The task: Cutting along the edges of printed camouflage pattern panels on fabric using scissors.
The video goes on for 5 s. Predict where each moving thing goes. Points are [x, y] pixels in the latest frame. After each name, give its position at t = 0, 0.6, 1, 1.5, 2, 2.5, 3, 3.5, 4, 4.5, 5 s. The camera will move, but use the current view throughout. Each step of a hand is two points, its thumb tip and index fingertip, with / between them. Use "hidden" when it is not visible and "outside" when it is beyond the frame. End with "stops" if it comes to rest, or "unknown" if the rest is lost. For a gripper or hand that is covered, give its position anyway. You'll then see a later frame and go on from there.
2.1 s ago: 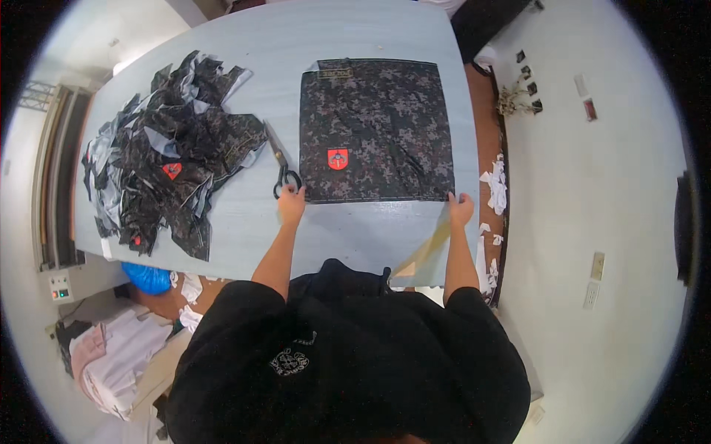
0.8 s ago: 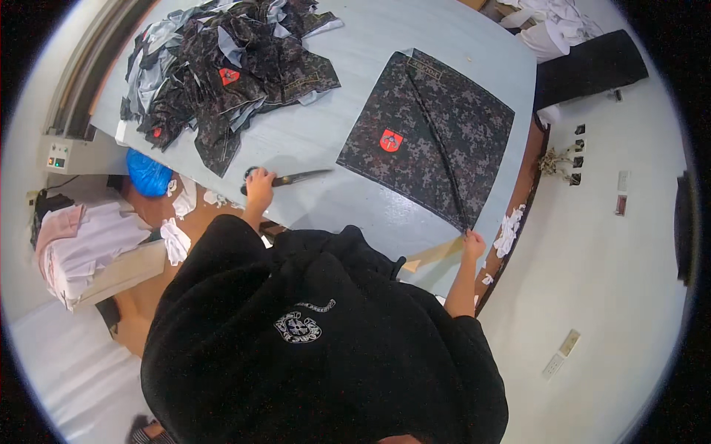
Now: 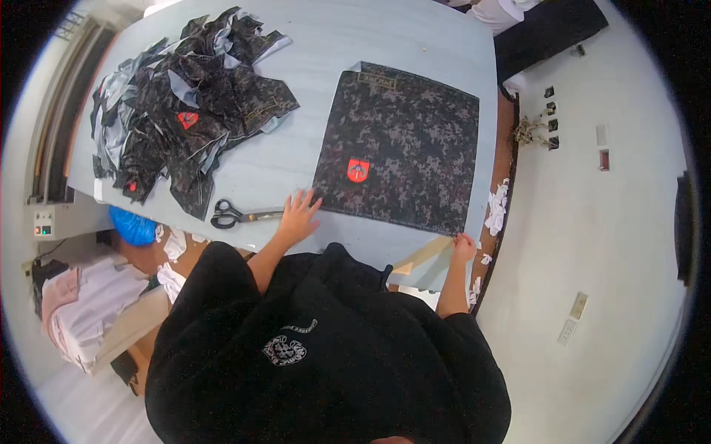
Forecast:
camouflage fabric panel: [400, 150] [394, 143] [390, 127] [373, 130] stops
camouflage fabric panel: [256, 102] [256, 102] [256, 102] [256, 102] [243, 95] [260, 122] [337, 180] [394, 138] [449, 87] [421, 120] [405, 137]
left hand: [317, 221]/[319, 198] [354, 111]/[355, 95] [346, 71]/[341, 56] [299, 106]/[293, 95] [265, 83]/[261, 82] [275, 128]/[272, 123] [238, 158]/[243, 148] [303, 69]/[300, 59] [340, 47]/[349, 32] [348, 163]/[351, 155] [342, 190]/[338, 187]
right hand: [459, 232]/[463, 232] [417, 217]/[439, 214] [393, 211]/[417, 209] [348, 207]/[369, 197] [347, 202]/[361, 196] [270, 135]/[275, 118] [411, 161]/[423, 148] [544, 126]/[546, 120] [602, 175]/[606, 169] [508, 203]/[509, 198] [479, 215]/[480, 213]

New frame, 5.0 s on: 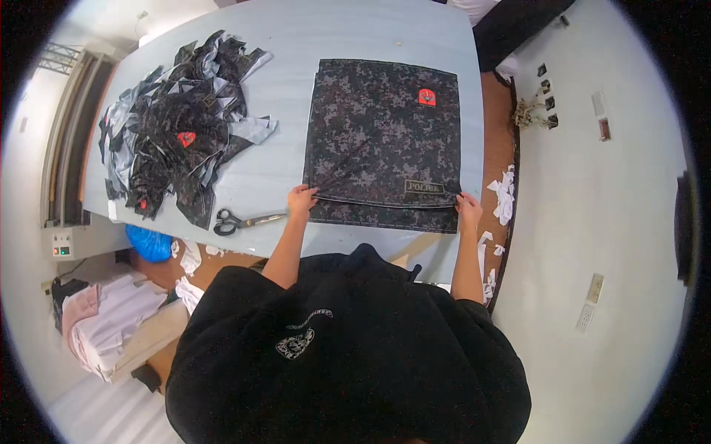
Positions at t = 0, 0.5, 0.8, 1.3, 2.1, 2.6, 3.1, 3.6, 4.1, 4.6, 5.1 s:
camouflage fabric panel: [384, 131] [387, 139] [380, 140] stops
camouflage fabric panel: [244, 135] [244, 135] [244, 135] [244, 135] [244, 135] [244, 135] [239, 136] [275, 132] [299, 179] [392, 109] [390, 64]
left hand: [314, 187]/[312, 185] [313, 194]/[311, 196] [309, 189]/[306, 191] [301, 212]/[299, 210] [296, 217]/[293, 217] [274, 192]/[270, 192] [238, 132]/[236, 136] [228, 139]/[218, 146] [152, 114]/[144, 104] [258, 43]/[260, 39] [222, 65]/[218, 61]
right hand: [459, 194]/[461, 192] [455, 212]/[457, 212] [454, 210]/[457, 210] [453, 223]/[455, 226] [453, 227]/[455, 229] [453, 227]/[453, 230] [431, 238]/[434, 239] [304, 150]/[307, 131] [404, 184]/[397, 167] [523, 89]/[520, 76] [556, 133]/[559, 122]

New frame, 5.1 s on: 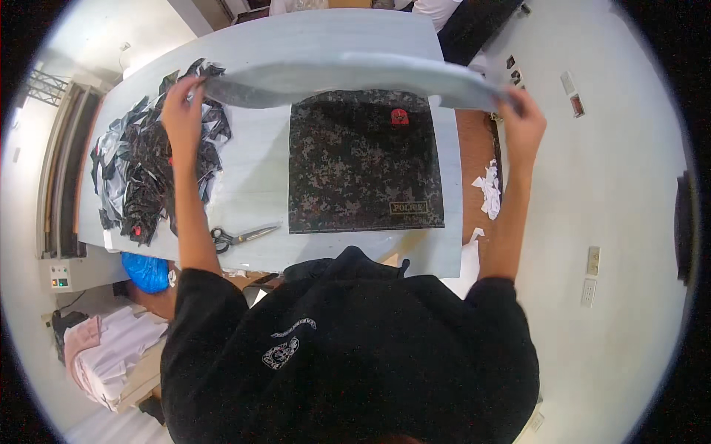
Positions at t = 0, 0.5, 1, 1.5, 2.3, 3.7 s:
camouflage fabric panel: [358, 80] [376, 168] [367, 163] [366, 141] [369, 97] [368, 160]
left hand: [214, 89]/[210, 86] [336, 217]/[335, 218] [319, 225]/[317, 226] [291, 146]/[286, 141] [271, 124]/[268, 121] [298, 222]/[296, 223]
right hand: [499, 108]/[499, 97] [419, 208]/[431, 207] [429, 192]/[438, 190] [448, 127]/[451, 130] [488, 122]/[486, 117] [449, 206]/[451, 208]

